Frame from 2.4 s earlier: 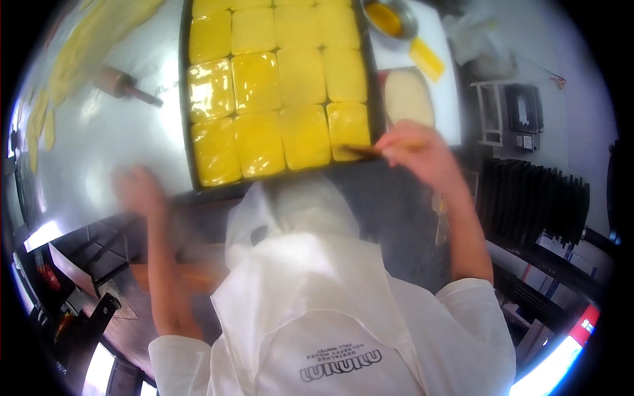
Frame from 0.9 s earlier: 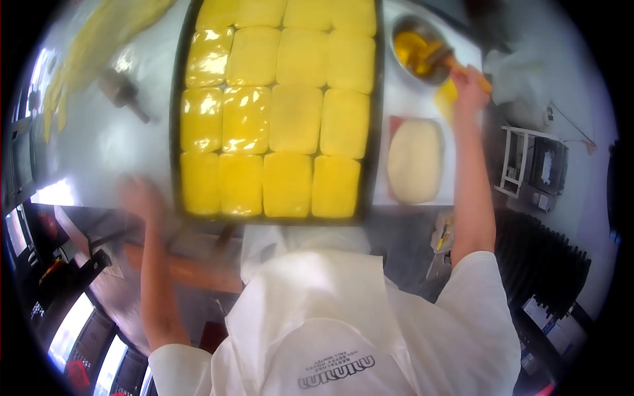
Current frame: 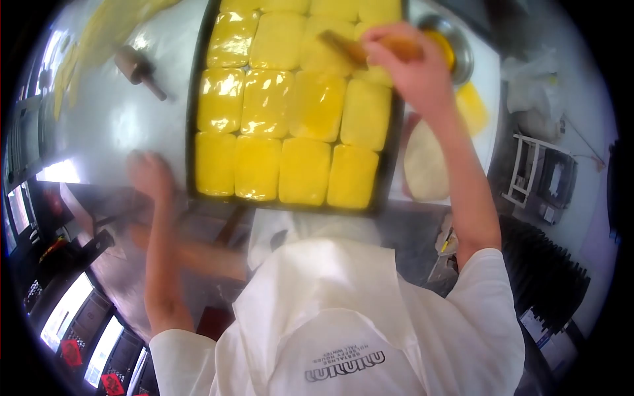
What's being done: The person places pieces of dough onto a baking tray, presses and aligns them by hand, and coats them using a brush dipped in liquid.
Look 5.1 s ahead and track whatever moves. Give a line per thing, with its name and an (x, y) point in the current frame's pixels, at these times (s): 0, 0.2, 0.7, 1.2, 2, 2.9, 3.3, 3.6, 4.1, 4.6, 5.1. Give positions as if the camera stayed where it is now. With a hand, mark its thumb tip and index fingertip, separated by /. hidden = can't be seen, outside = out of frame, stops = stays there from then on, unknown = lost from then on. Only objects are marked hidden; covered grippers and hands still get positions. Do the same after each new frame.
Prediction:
wooden-handled pastry brush: (369, 48) (317, 113) (334, 109) (352, 158) (363, 143) (404, 50) (392, 45) (425, 75) (465, 61) (471, 40) outside
right hand: (366, 58)/(364, 44) (322, 146)/(312, 134) (346, 85)/(348, 83) (354, 188)/(346, 174) (369, 174)/(363, 162) (407, 50)/(406, 44) (395, 66)/(393, 51) (436, 88)/(438, 71) (483, 57)/(480, 58) (501, 57)/(494, 52) outside

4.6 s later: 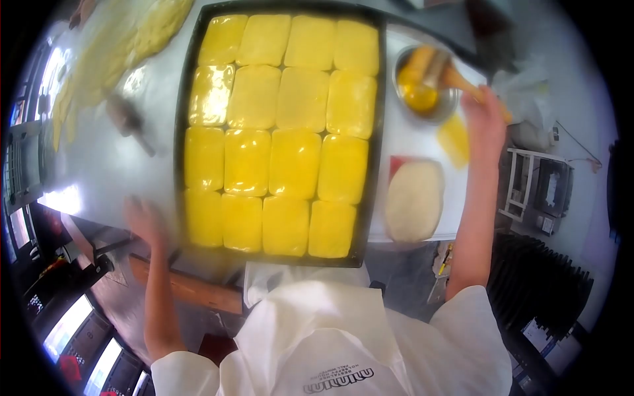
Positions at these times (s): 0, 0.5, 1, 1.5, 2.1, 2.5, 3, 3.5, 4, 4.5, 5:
wooden-handled pastry brush: (452, 77) (349, 53) (272, 165) (249, 130) (209, 135) (294, 72) (211, 155) (257, 127) (437, 98) (462, 97) (279, 37)
right hand: (483, 93)/(476, 87) (349, 49)/(349, 42) (283, 181)/(271, 174) (257, 141)/(250, 132) (211, 139)/(211, 123) (305, 52)/(311, 48) (216, 173)/(206, 165) (274, 146)/(265, 134) (458, 98)/(457, 97) (482, 109)/(480, 105) (309, 21)/(310, 20)

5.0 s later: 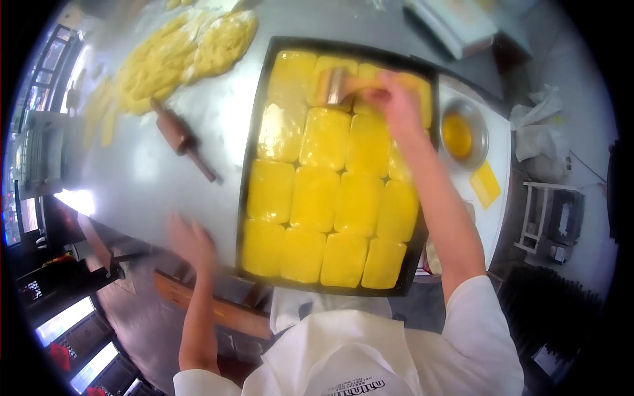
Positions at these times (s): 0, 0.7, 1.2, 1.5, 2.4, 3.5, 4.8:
wooden-handled pastry brush: (357, 86) (318, 97) (320, 110) (372, 86) (414, 77) (488, 144) (425, 110)
right hand: (386, 76)/(385, 74) (332, 123)/(320, 110) (338, 128)/(327, 115) (377, 116)/(367, 100) (416, 89)/(417, 80) (500, 144)/(499, 141) (425, 144)/(421, 130)

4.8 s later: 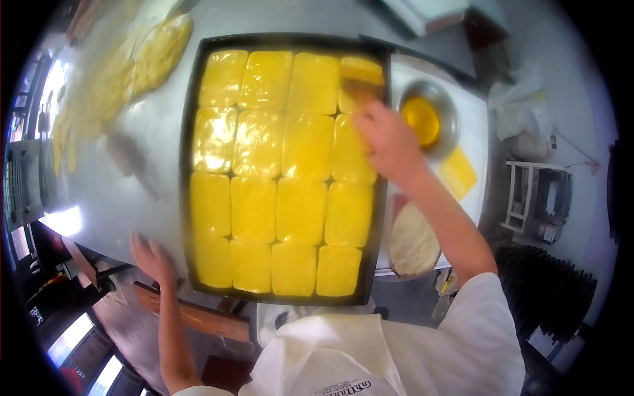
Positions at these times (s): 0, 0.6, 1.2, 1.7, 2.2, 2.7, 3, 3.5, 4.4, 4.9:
wooden-handled pastry brush: (364, 99) (359, 119) (335, 154) (296, 204) (217, 281) (283, 137) (222, 252) (295, 259) (444, 147) (440, 145)
left hand: (151, 241)/(136, 232) (150, 242)/(135, 233) (149, 242)/(134, 233) (152, 242)/(135, 234) (152, 243)/(134, 235) (152, 242)/(135, 235) (152, 242)/(134, 235) (152, 244)/(136, 236) (179, 265)/(163, 251) (179, 262)/(167, 250)
right hand: (368, 140)/(359, 124) (366, 155)/(357, 140) (338, 193)/(326, 181) (285, 223)/(288, 213) (218, 307)/(212, 301) (270, 152)/(268, 136) (225, 280)/(215, 274) (336, 282)/(331, 264) (457, 169)/(454, 161) (418, 233)/(429, 220)

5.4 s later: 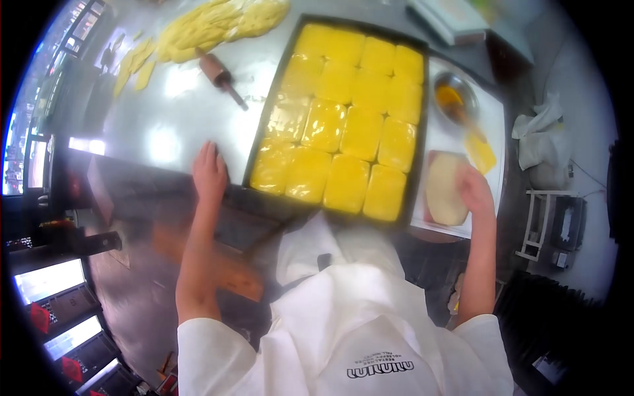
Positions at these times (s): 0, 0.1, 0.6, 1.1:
left hand: (218, 157)/(212, 143) (214, 150)/(208, 137) (210, 145)/(203, 132) (209, 144)/(201, 132)
right hand: (460, 173)/(456, 164) (456, 155)/(450, 147) (314, 73)/(315, 72) (284, 106)/(284, 106)

